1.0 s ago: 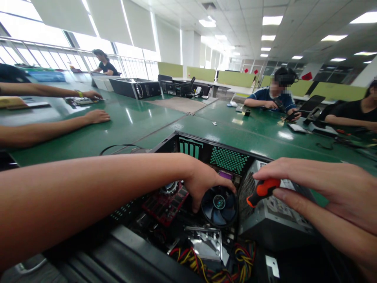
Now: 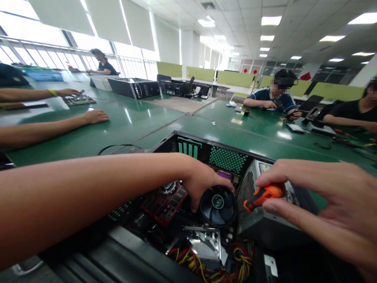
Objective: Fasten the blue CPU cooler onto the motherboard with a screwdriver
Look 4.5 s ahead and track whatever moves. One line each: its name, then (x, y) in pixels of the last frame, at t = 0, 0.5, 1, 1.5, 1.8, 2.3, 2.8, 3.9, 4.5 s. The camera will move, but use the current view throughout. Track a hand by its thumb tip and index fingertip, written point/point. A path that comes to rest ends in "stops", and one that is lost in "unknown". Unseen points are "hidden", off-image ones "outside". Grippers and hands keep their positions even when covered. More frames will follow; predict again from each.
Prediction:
orange and black screwdriver: (258, 199) (258, 204) (244, 221) (225, 215) (235, 226) (232, 218) hidden (253, 195) (257, 204)
right hand: (270, 205)/(259, 190) (284, 244)/(265, 212) (278, 213)/(250, 203) (257, 246)/(233, 217) (271, 267)/(245, 230) (260, 255)/(235, 220) unknown

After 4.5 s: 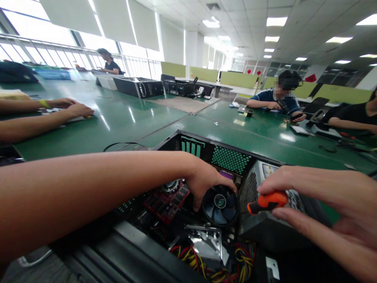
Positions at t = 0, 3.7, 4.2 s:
orange and black screwdriver: (262, 203) hidden (255, 216)

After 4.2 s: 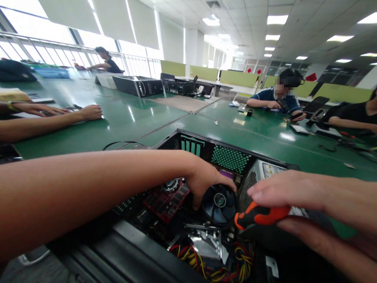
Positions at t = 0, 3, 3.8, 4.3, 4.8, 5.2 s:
orange and black screwdriver: (254, 215) hidden (281, 187) (277, 187) (284, 218) (270, 238)
left hand: (192, 213)/(233, 195) (195, 216)/(236, 194) (196, 214)/(238, 200) (199, 215)/(241, 198) (196, 215)/(236, 201) (193, 221)/(234, 199)

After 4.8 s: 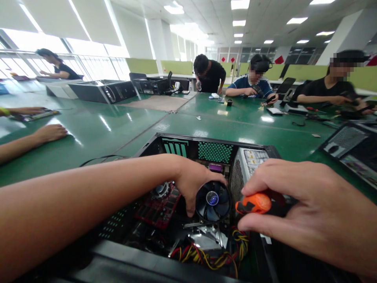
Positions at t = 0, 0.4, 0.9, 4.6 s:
orange and black screwdriver: (250, 204) (244, 223) (209, 226) (249, 220)
left hand: (184, 218)/(222, 194) (182, 224)/(220, 192) (178, 229)/(219, 193) (184, 227)/(222, 194)
right hand: (236, 213)/(249, 207) (247, 248)/(236, 215) (227, 247)/(201, 234) (262, 242)/(245, 222)

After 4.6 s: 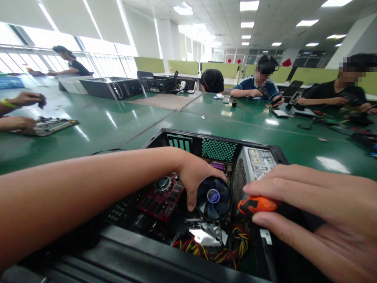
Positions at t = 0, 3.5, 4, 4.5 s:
orange and black screwdriver: (253, 205) hidden hidden (255, 197)
left hand: (186, 215)/(224, 188) (186, 207)/(220, 196) (186, 207)/(219, 195) (188, 214)/(223, 202)

